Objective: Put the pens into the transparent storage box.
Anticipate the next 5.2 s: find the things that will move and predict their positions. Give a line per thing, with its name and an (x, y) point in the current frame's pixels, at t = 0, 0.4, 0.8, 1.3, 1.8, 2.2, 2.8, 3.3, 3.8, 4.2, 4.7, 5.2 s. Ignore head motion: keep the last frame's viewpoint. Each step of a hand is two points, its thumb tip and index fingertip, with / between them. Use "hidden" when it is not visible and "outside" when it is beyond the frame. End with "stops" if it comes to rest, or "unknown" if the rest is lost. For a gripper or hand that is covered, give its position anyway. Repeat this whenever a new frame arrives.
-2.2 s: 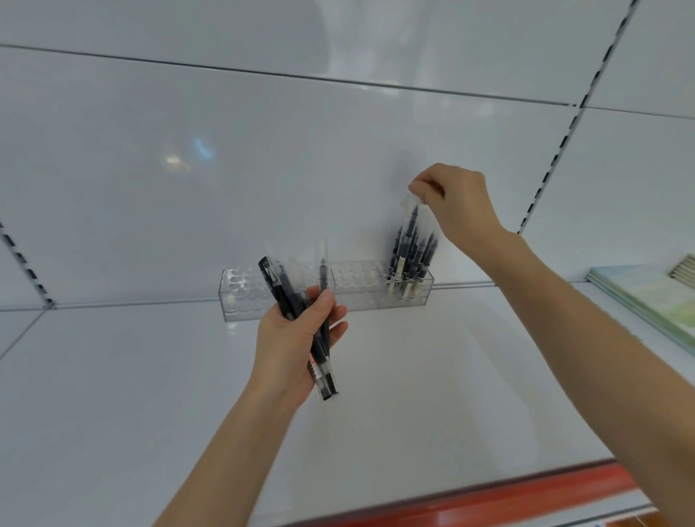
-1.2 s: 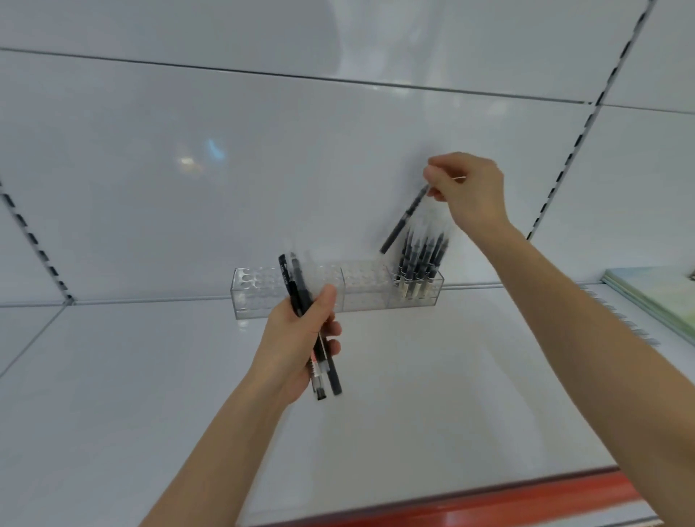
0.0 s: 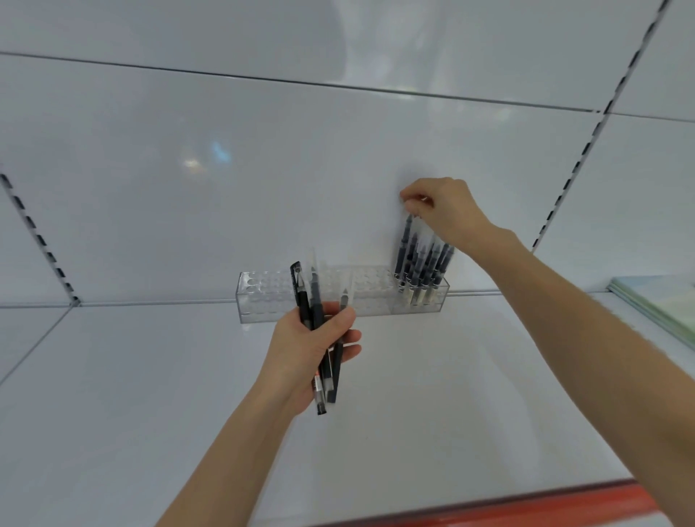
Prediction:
clear-capped black pen: (404, 244) (400, 248) (402, 248) (401, 250) (397, 262) (397, 262) (397, 262) (397, 262) hidden hidden hidden hidden
clear-capped black pen: (339, 339) (341, 338) (341, 343) (336, 340) (340, 342) (354, 332) (416, 232) (412, 233) (407, 257) (405, 264) hidden hidden
clear-capped black pen: (318, 315) (320, 313) (319, 312) (315, 314) (319, 312) (331, 314) (330, 324) (335, 320) (344, 315) (345, 315) (395, 266) (416, 244)
left hand: (356, 308)/(349, 306) (356, 307)/(353, 307) (354, 308)/(352, 309) (349, 308)/(348, 310) (353, 307)/(353, 309) (364, 310)/(351, 321) (336, 316)/(345, 313) (343, 311)/(348, 306) (349, 311)/(348, 305) (350, 312)/(350, 306) (338, 300)/(352, 308) (326, 312)/(327, 318)
right hand: (412, 200)/(403, 198) (401, 206)/(401, 206) (410, 205)/(406, 205) (407, 208)/(406, 208) (397, 208)/(393, 215) (367, 276)/(366, 265) (431, 190)/(424, 180) (426, 192)/(419, 183) (422, 212)/(414, 212) (417, 221)/(418, 224) (419, 210)/(420, 200) (428, 197)/(423, 183)

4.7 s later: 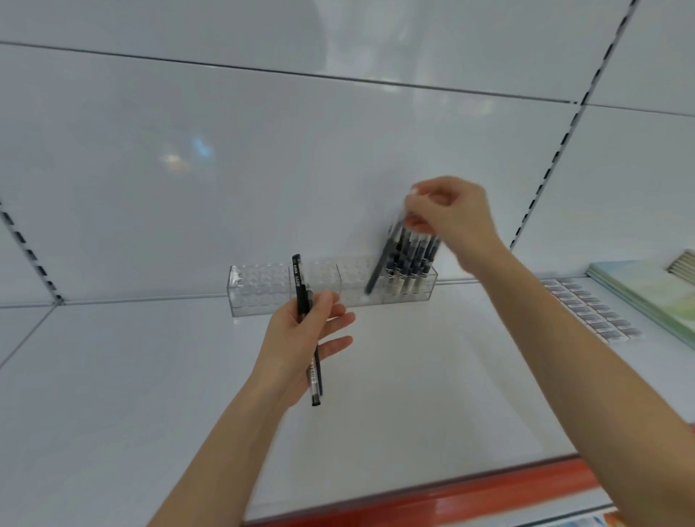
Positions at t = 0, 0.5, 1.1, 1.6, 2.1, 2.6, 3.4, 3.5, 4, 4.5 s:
black-capped gel pen: (306, 329) (304, 333) (308, 329) (305, 329) (297, 336) (297, 335) (309, 329) (318, 326) (260, 328) (243, 218)
clear-capped black pen: (386, 255) (405, 234) hidden hidden hidden hidden hidden hidden hidden hidden
clear-capped black pen: hidden hidden (325, 324) (358, 267) (382, 220) (382, 222) (380, 252) hidden hidden hidden
left hand: (331, 289)/(344, 297) (319, 302)/(320, 308) (330, 293)/(334, 290) (325, 286)/(334, 290) (296, 297)/(322, 297) (296, 301)/(319, 295) (316, 292)/(325, 299) (322, 291)/(331, 299) (254, 312)/(264, 306) (235, 367)/(219, 353)
right hand: (408, 200)/(408, 190) (416, 188)/(411, 173) (398, 212)/(396, 204) (380, 214)/(381, 213) (398, 175)/(394, 178) (395, 173)/(392, 180) (387, 194)/(378, 201) (347, 234)/(347, 239) (263, 255)/(260, 253) (252, 166)/(246, 171)

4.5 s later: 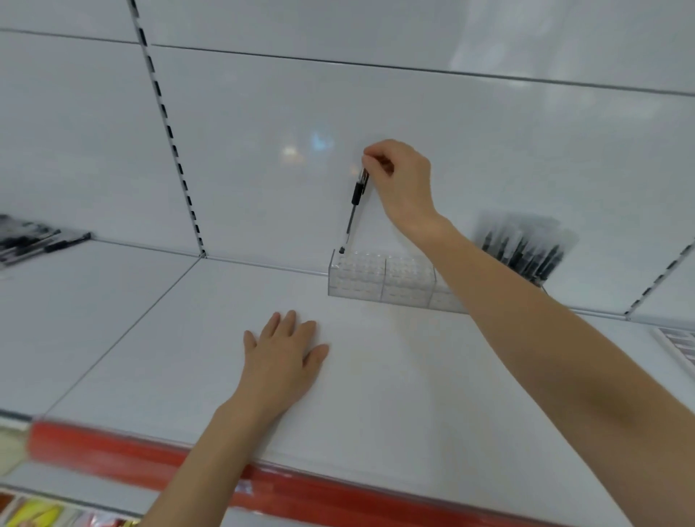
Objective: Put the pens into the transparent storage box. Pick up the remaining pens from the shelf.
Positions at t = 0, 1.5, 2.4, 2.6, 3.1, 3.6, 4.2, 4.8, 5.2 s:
small bunch of black pens: hidden (13, 254) (13, 254) (11, 261) (31, 265) (27, 254) (12, 237) outside outside
left hand: (325, 339)/(312, 324) outside outside outside outside outside outside outside outside
right hand: (371, 159)/(365, 163) outside outside outside outside outside outside outside outside

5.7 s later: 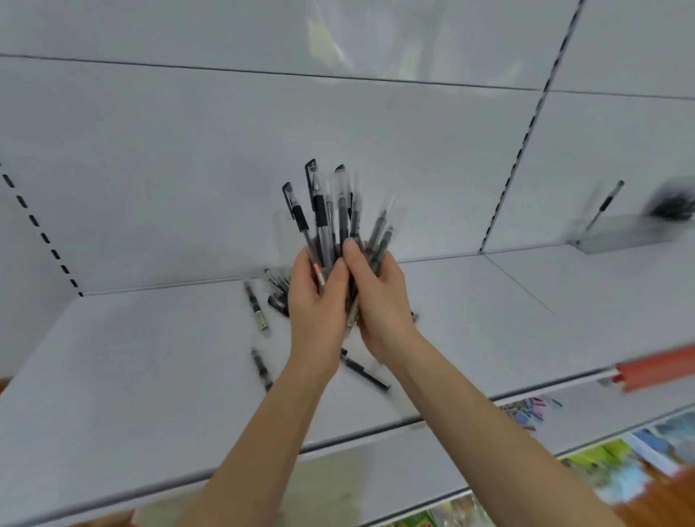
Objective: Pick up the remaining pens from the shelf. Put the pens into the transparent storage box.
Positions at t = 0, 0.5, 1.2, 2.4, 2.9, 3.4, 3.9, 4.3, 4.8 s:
bunch of black pens: (335, 244) (559, 264) outside outside outside outside outside stops
small bunch of black pens: (369, 259) (586, 275) outside hidden hidden hidden hidden hidden hidden
left hand: (343, 259)/(342, 237) (590, 277)/(587, 261) outside outside outside outside outside stops
right hand: (344, 245)/(335, 241) (602, 247)/(550, 248) outside outside outside outside/(685, 178) outside outside outside

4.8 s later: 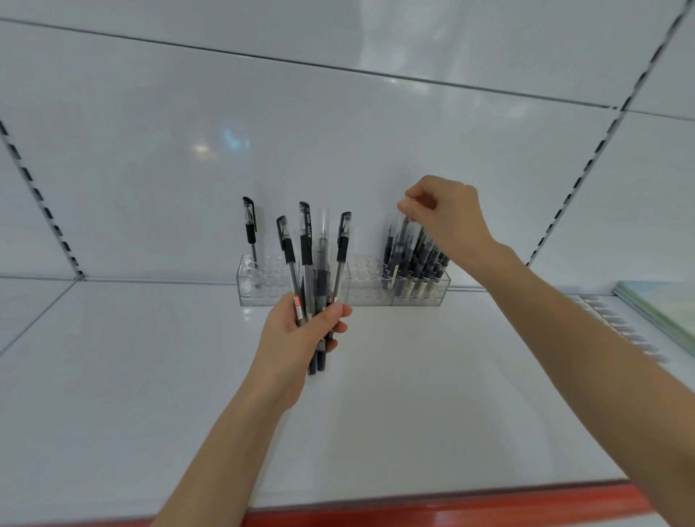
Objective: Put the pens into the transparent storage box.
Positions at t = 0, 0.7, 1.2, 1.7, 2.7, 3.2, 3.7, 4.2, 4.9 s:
bunch of black pens: (313, 291) (270, 288) (173, 310) (173, 315) (291, 296) (292, 296) stops
black-capped gel pen: (338, 278) (340, 225) (268, 215) (266, 239) (261, 244) stops
clear-capped black pen: hidden hidden hidden hidden (396, 210) (383, 220) (380, 242) (379, 247) (375, 255)
black-capped gel pen: hidden (270, 280) (171, 304) (170, 309) (293, 288) (295, 289) (294, 287) (299, 288) (302, 288)
left hand: (339, 304)/(337, 297) (298, 298)/(298, 291) (204, 315)/(204, 312) (205, 320)/(205, 315) (321, 302)/(319, 295) (321, 305)/(318, 296) (321, 302)/(319, 293) (325, 302)/(324, 294) (325, 302)/(326, 297)
right hand: (403, 197)/(405, 199) (356, 177)/(361, 168) (266, 179)/(264, 168) (264, 198)/(260, 185) (426, 166)/(419, 155) (407, 177)/(397, 173) (398, 197)/(388, 195) (397, 203)/(385, 206) (386, 182)/(385, 180)

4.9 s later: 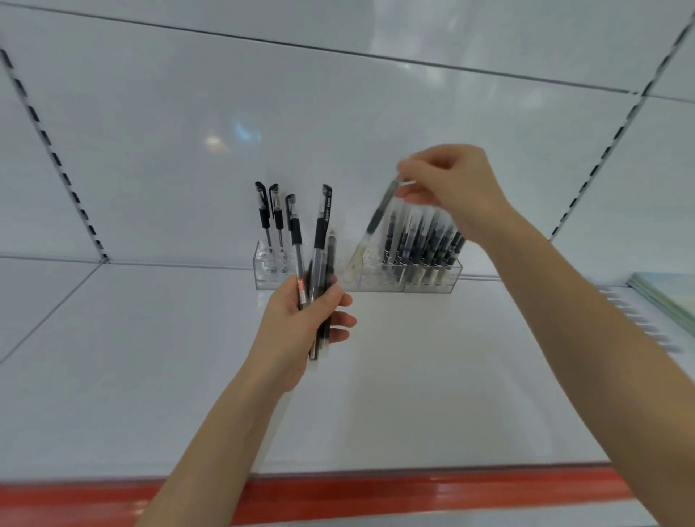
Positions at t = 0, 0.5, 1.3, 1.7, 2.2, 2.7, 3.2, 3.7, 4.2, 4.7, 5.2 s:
bunch of black pens: (313, 277) (306, 278) (321, 276) (305, 279) (307, 283) (311, 285) (309, 287) (308, 281) (289, 276) (289, 277) (306, 274)
clear-capped black pen: (372, 223) (407, 215) (396, 243) hidden hidden hidden hidden hidden hidden hidden hidden
clear-capped black pen: hidden hidden (340, 276) (397, 215) (401, 231) (400, 235) (396, 244) hidden hidden hidden hidden
clear-capped black pen: hidden hidden hidden hidden hidden (319, 309) (318, 311) (326, 299) (395, 206) (382, 229) (377, 247)
black-capped gel pen: (317, 269) (310, 272) (322, 270) (311, 272) (315, 278) (321, 281) (319, 284) (318, 278) (300, 279) (301, 280) (323, 274)
left hand: (340, 284)/(341, 279) (332, 287)/(332, 280) (346, 283)/(349, 277) (336, 287)/(334, 281) (323, 277)/(331, 285) (326, 285)/(332, 291) (325, 286)/(332, 289) (326, 280)/(335, 276) (310, 281)/(318, 276) (309, 280)/(319, 274) (331, 279)/(339, 271)
right hand: (400, 167)/(400, 166) (425, 166)/(417, 152) (391, 176)/(386, 185) (412, 167)/(413, 158) (404, 189)/(408, 169) (408, 187)/(407, 192) (400, 203)/(400, 209) (338, 230)/(338, 235) (406, 156)/(405, 160) (384, 186)/(388, 192) (345, 193)/(348, 196)

